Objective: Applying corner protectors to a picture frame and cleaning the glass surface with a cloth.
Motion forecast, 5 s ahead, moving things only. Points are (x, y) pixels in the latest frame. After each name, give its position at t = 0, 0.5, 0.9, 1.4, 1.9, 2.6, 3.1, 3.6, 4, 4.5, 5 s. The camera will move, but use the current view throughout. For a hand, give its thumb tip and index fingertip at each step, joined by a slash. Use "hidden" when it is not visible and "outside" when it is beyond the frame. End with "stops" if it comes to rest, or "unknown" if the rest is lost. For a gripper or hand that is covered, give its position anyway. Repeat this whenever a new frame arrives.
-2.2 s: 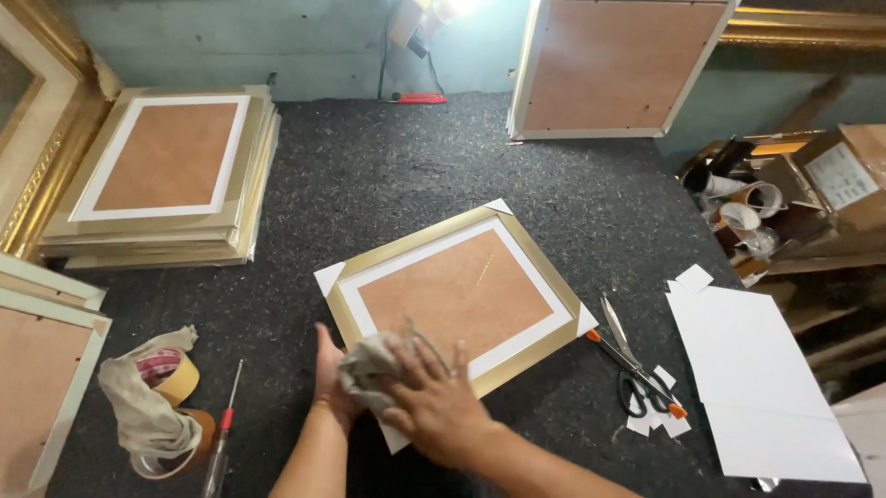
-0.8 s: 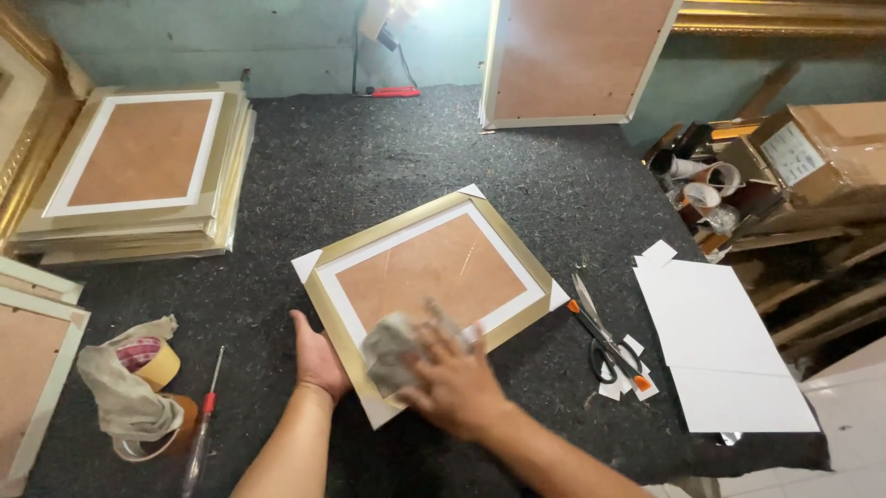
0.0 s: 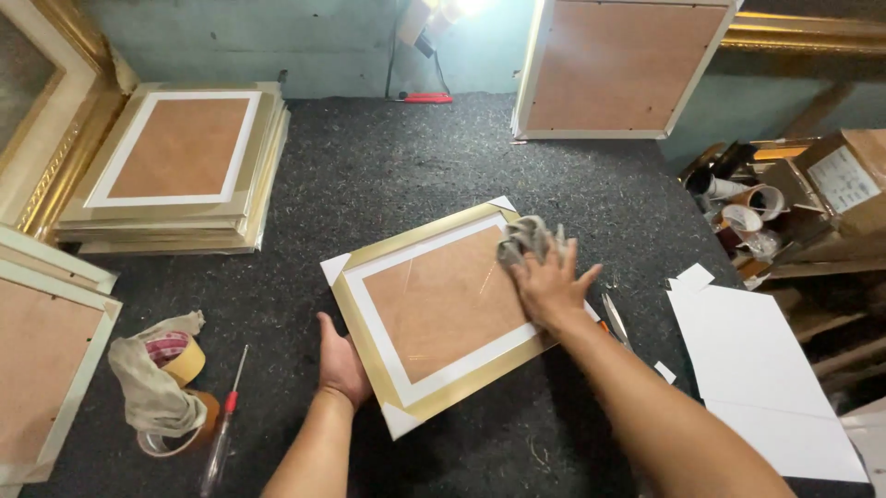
grey cleaning cloth: (529, 245) (354, 280) (455, 199) (517, 233) (433, 310) (428, 345) (422, 342) (539, 277) (450, 332) (412, 363) (559, 273)
left hand: (323, 306)/(389, 299) (329, 304)/(370, 289) (323, 299)/(392, 294) stops
right hand: (503, 262)/(511, 249) (352, 307)/(345, 284) (429, 214)/(446, 201) (488, 253)/(496, 228) (419, 354)/(416, 305) (425, 392)/(412, 344) (406, 402)/(410, 346) (495, 314)/(519, 291) (447, 377)/(453, 365) (406, 408)/(397, 368) (513, 299)/(535, 279)

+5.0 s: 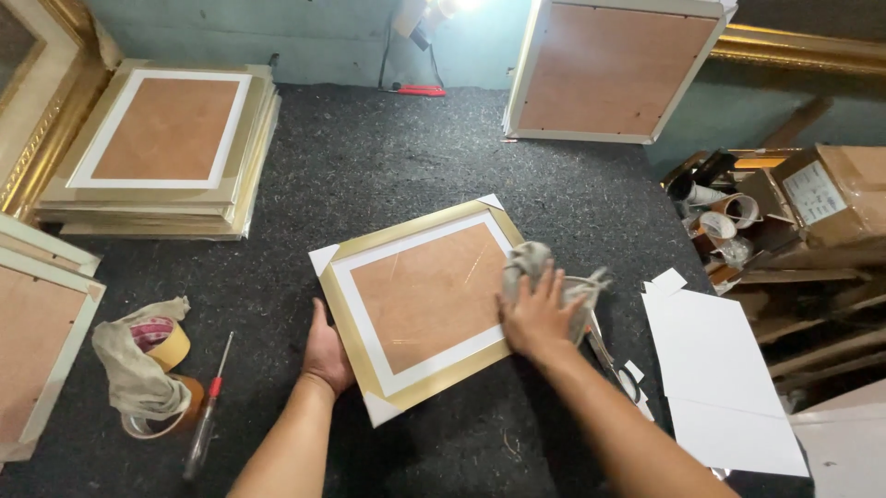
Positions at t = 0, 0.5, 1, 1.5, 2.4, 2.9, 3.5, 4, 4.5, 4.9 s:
grey cleaning cloth: (540, 277) (538, 264) (434, 316) (373, 341) (431, 357) (382, 376) (435, 283) (528, 240) (368, 246) (393, 211)
right hand: (495, 300)/(517, 280) (503, 288)/(518, 276) (415, 353)/(419, 323) (360, 393)/(367, 347) (418, 403)/(412, 358) (365, 421)/(375, 368) (397, 309)/(423, 286) (489, 257)/(514, 242) (345, 279)/(358, 256) (369, 233)/(377, 215)

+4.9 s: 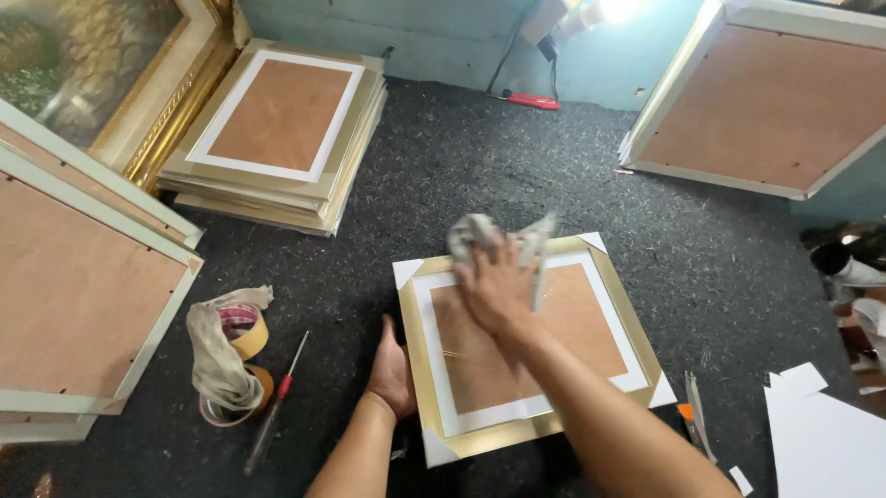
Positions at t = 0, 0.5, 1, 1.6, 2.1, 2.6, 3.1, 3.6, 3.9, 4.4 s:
gold picture frame with white corner protectors: (525, 342) (512, 338) (521, 341) (531, 345) (545, 348) (542, 354) (548, 357) (547, 350) (541, 351) (549, 351)
grey cleaning cloth: (491, 242) (537, 300) (444, 363) (458, 401) (578, 323) (659, 354) (554, 423) (509, 448) (684, 382) (503, 367)
left hand: (389, 311)/(455, 319) (389, 307)/(454, 313) (394, 312)/(450, 318) (420, 335)/(441, 332) (435, 337)/(444, 314) (431, 340)/(447, 322) (430, 341)/(455, 327) (432, 339)/(448, 322) (436, 341)/(460, 327) (420, 333)/(458, 325)
right hand: (463, 263)/(472, 241) (500, 313)/(516, 289) (423, 396)/(433, 365) (449, 455)/(451, 407) (532, 350)/(553, 324) (615, 367)/(636, 343) (530, 475)/(532, 416) outside/(495, 445) (631, 393)/(645, 362) (480, 406)/(481, 346)

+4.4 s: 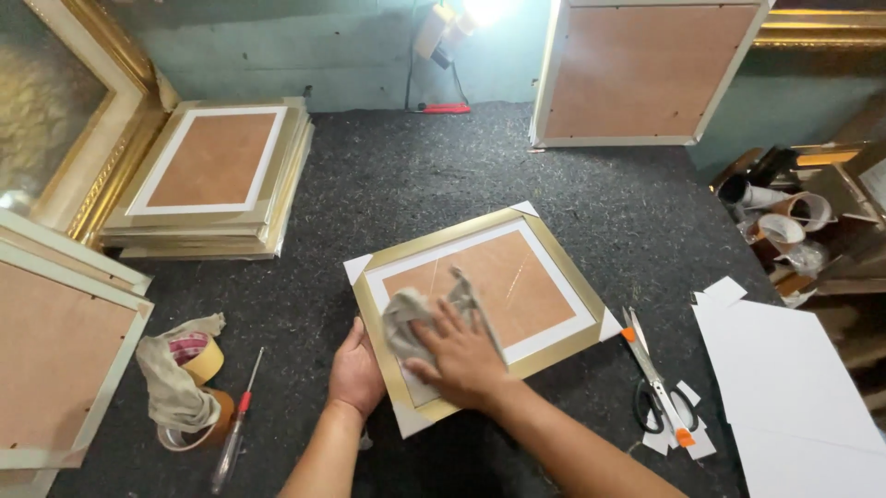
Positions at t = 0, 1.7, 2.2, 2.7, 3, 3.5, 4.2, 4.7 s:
grey cleaning cloth: (425, 318) (521, 196) (364, 307) (496, 268) (461, 296) (429, 345) (578, 316) (528, 324)
left hand: (356, 315)/(389, 299) (329, 308)/(374, 290) (335, 323)/(379, 302) (322, 325)/(374, 292) (389, 365)/(399, 311) (315, 334)/(372, 296) (322, 314)/(380, 292) (327, 314)/(386, 298)
right hand: (406, 354)/(405, 307) (480, 200)/(504, 196) (349, 364)/(345, 333) (457, 291)/(482, 267) (443, 328)/(450, 310) (420, 389)/(422, 357) (535, 349)/(550, 323) (498, 355)/(515, 334)

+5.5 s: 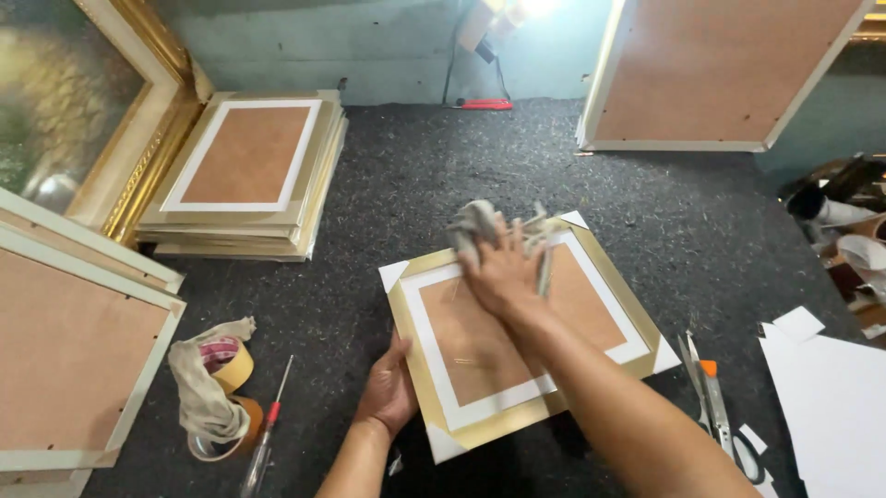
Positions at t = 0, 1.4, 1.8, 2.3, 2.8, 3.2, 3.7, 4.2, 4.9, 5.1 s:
gold picture frame with white corner protectors: (519, 324) (535, 276) (620, 203) (560, 247) (591, 223) (594, 209) (501, 234) (495, 235) (634, 192) (630, 201)
grey cleaning cloth: (490, 232) (700, 197) outside (708, 55) outside outside (655, 124) (681, 85) outside (643, 45)
left hand: (408, 334)/(424, 309) (421, 326)/(413, 291) (358, 258)/(363, 225) (408, 180)/(428, 168) (345, 244)/(424, 187) (520, 122)/(513, 92) (327, 181)/(349, 182) (340, 229)/(332, 210) (685, 93)/(642, 68) (658, 44)/(615, 8)
right hand: (455, 249)/(465, 227) (754, 143)/(690, 195) outside/(738, 45) (760, 12)/(726, 88) outside/(775, 23) outside/(615, 47) (710, 107)/(682, 151) (749, 99)/(663, 139) outside/(715, 12) (675, 12)/(671, 45)

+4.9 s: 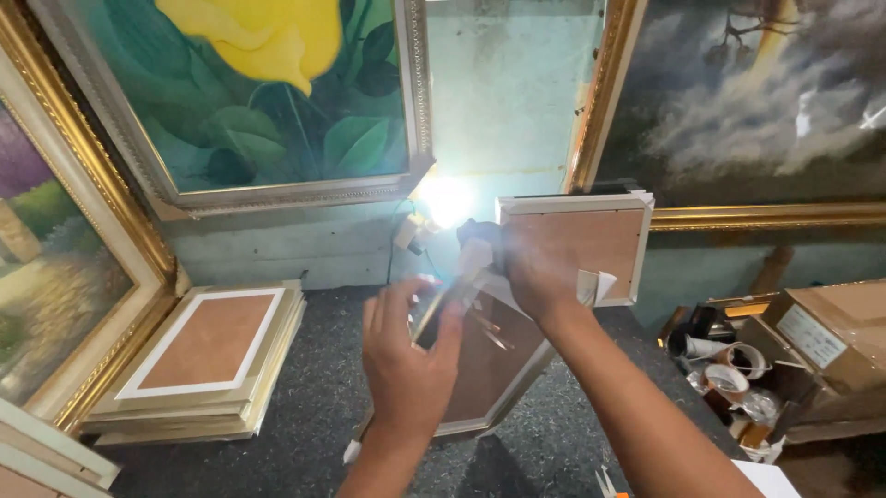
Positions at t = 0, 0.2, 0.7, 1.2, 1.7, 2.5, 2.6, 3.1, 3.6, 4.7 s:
gold picture frame with white corner protectors: (473, 357) (475, 363) (441, 375) (471, 346) (418, 372) (445, 426) (461, 440) (438, 470) outside (504, 424)
grey cleaning cloth: (480, 237) (472, 271) (536, 273) (499, 225) (502, 303) (629, 475) (621, 495) (621, 495) (621, 495) hidden
left hand: (459, 310)/(438, 300) (454, 284)/(433, 267) (356, 289)/(361, 293) (320, 316)/(314, 302) (325, 319)/(329, 338) (288, 413)/(315, 411) (301, 423)/(338, 431) (273, 438)/(311, 441) (237, 441)/(281, 450) (380, 385)/(388, 411)
right hand: (515, 236)/(512, 250) (482, 256)/(492, 267) (567, 270)/(556, 275) (536, 226)/(513, 225) (518, 294)/(521, 327) (589, 453)/(602, 447) (582, 474)/(569, 477) outside (528, 393)/(536, 362) (625, 422)/(564, 409)

